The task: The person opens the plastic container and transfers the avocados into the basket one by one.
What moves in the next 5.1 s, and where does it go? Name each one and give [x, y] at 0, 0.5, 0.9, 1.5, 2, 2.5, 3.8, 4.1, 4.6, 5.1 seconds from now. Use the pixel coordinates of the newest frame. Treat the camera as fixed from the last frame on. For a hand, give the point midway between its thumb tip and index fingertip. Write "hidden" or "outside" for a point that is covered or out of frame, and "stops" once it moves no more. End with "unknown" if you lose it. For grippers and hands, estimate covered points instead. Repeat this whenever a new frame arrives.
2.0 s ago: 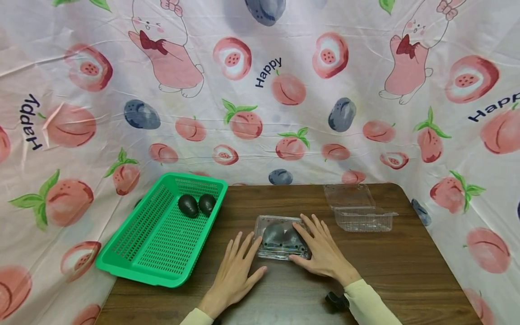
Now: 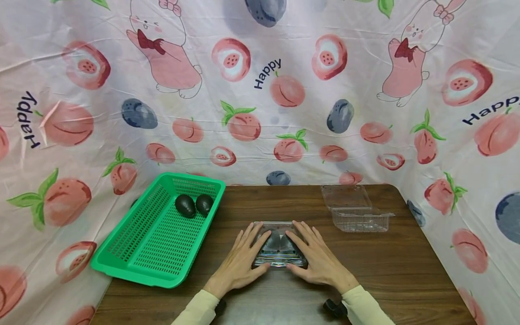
right hand: [278, 247] [278, 246] [278, 245] [277, 244] [277, 244] [279, 244] [281, 241] [281, 238] [285, 232] [292, 232]

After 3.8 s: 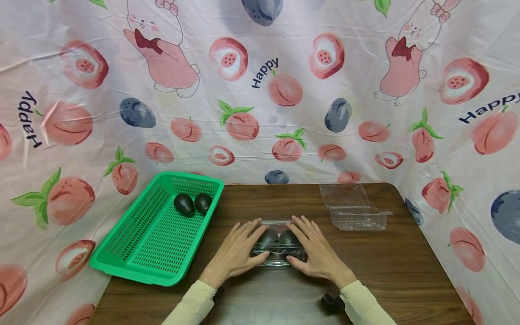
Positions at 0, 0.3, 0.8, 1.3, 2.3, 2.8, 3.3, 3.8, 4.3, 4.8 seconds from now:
clear plastic clamshell container: [277, 243] [277, 243] [277, 243] [276, 242] [276, 237] [276, 235] stops
left hand: [259, 237] [259, 236] [256, 234] [252, 228] [255, 213] [255, 206] [255, 200] [255, 196] [256, 192] [257, 191]
right hand: [279, 239] [279, 237] [283, 231] [289, 230] [292, 243] [287, 242] stops

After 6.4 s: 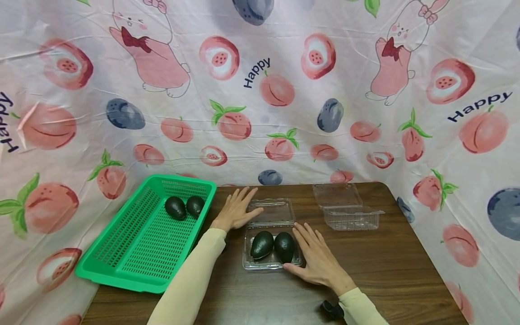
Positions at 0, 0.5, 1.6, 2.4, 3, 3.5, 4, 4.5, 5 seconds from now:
left hand: [251, 198] [249, 201] [254, 210] [258, 231] [260, 240] stops

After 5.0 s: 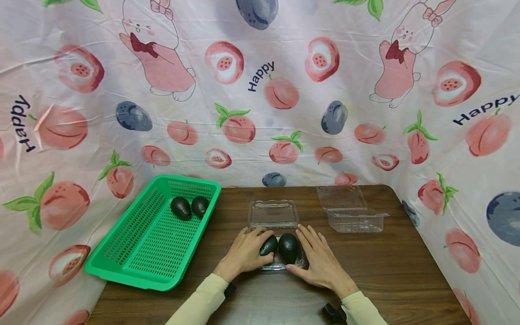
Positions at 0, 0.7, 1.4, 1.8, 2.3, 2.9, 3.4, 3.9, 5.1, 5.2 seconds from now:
dark green avocado: [267, 246] [265, 241] [262, 235] [258, 230] [242, 222] [224, 217] [208, 215] [194, 214] [187, 216] [187, 216]
left hand: [264, 242] [263, 237] [260, 231] [257, 227] [242, 217] [223, 213] [208, 212] [194, 211] [184, 214] [185, 216]

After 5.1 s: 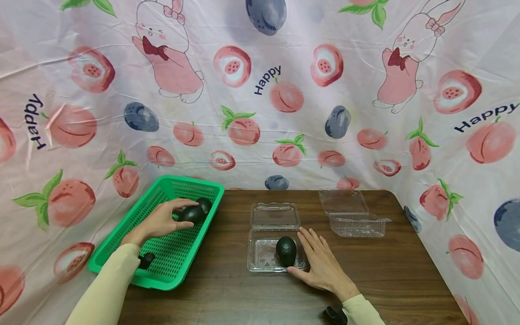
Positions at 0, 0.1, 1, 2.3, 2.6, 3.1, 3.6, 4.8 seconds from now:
left hand: [188, 215] [188, 216] [190, 223] [187, 220] [186, 216] [183, 209] [183, 202] [226, 208]

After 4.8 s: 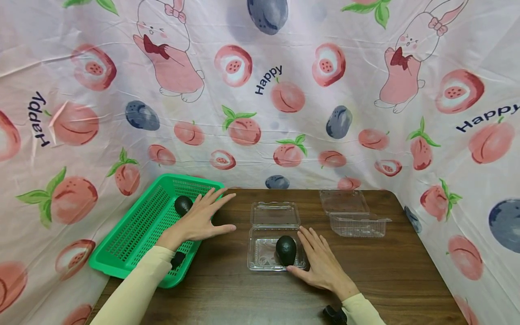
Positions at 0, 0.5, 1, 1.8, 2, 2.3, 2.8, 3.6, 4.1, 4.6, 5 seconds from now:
dark green avocado: [286, 250] [286, 250] [286, 250] [286, 250] [286, 250] [286, 250] [286, 251] [286, 250] [284, 249] [279, 245] [273, 243]
left hand: [227, 209] [247, 220] [263, 229] [279, 243] [281, 245] [283, 247] [285, 247] [286, 248] [284, 247] [279, 244] [273, 242]

